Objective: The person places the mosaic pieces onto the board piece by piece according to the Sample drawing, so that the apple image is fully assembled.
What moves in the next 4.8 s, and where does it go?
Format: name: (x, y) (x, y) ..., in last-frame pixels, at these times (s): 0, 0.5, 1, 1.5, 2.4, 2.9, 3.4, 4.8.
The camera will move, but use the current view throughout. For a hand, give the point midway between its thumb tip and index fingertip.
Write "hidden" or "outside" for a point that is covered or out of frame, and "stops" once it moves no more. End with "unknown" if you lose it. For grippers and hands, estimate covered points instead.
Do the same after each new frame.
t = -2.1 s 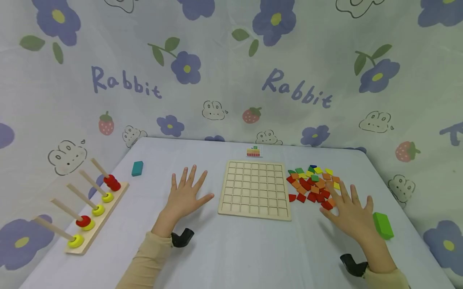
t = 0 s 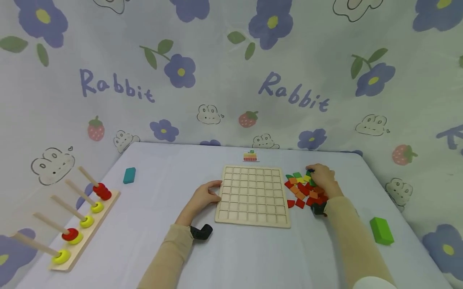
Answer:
dark blue mosaic piece: (310, 170) (312, 169) (267, 169) (244, 174) stops
right hand: (308, 171) (307, 170) (263, 166) (239, 172) (237, 176) (246, 169) (274, 166) (306, 175)

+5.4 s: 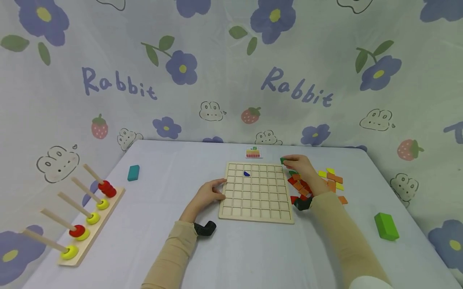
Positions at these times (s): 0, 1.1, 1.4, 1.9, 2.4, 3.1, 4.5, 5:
green rounded mosaic piece: (283, 161) (255, 168) stops
green square mosaic piece: (300, 171) (300, 171) (300, 171) (300, 171) (300, 171) (300, 171) (294, 162) (270, 166)
right hand: (281, 160) (252, 166) (251, 165) (251, 167) (260, 161) (296, 162) (293, 160) (270, 164)

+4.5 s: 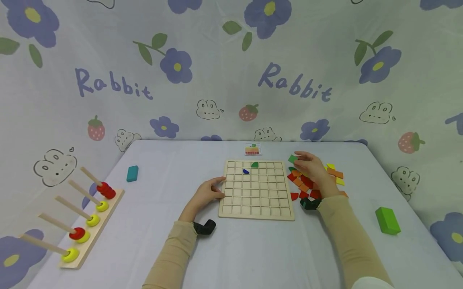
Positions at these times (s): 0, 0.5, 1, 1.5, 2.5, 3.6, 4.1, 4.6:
green square mosaic piece: (293, 159) (269, 164) (264, 164) stops
right hand: (292, 157) (268, 161) (263, 161) (263, 162) (264, 160) (304, 163) (290, 165) (288, 169)

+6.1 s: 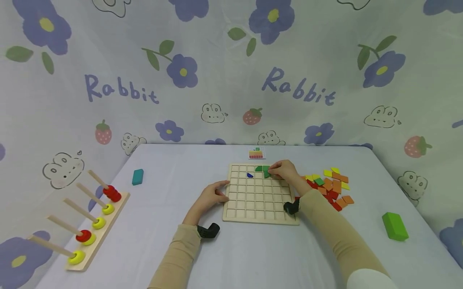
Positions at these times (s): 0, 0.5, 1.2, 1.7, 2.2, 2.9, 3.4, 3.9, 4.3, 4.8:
green square mosaic piece: (319, 182) (319, 182) (319, 182) (319, 182) (319, 181) (305, 169) (270, 169) (260, 173) stops
right hand: (266, 172) (265, 172) (293, 169) (317, 175) (316, 180) (303, 168) (270, 168) (258, 172) stops

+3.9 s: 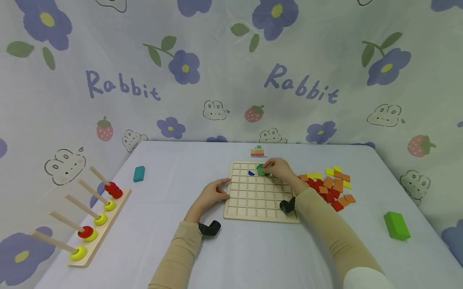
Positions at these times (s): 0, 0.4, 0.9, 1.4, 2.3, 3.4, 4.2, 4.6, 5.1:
yellow square mosaic piece: (311, 176) (311, 176) (311, 176) (311, 176) (311, 176) (313, 176) (267, 171) (244, 173) (234, 177)
right hand: (259, 170) (258, 171) (259, 169) (283, 166) (308, 173) (307, 177) (264, 170) (241, 170) (231, 177)

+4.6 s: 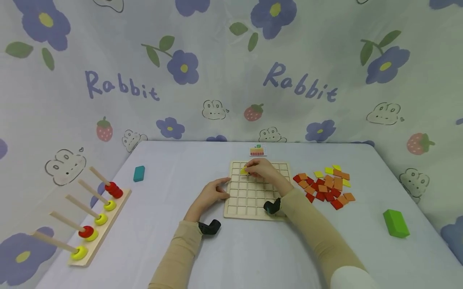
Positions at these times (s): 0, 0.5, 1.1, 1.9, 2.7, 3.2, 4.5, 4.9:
yellow square mosaic piece: (244, 172) (233, 177) stops
yellow square mosaic piece: (319, 174) (319, 174) (319, 174) (319, 174) (319, 174) (319, 174) (262, 171) (246, 175)
right hand: (241, 169) (230, 176) (232, 177) (268, 159) (297, 162) (317, 170) (259, 172) (241, 177)

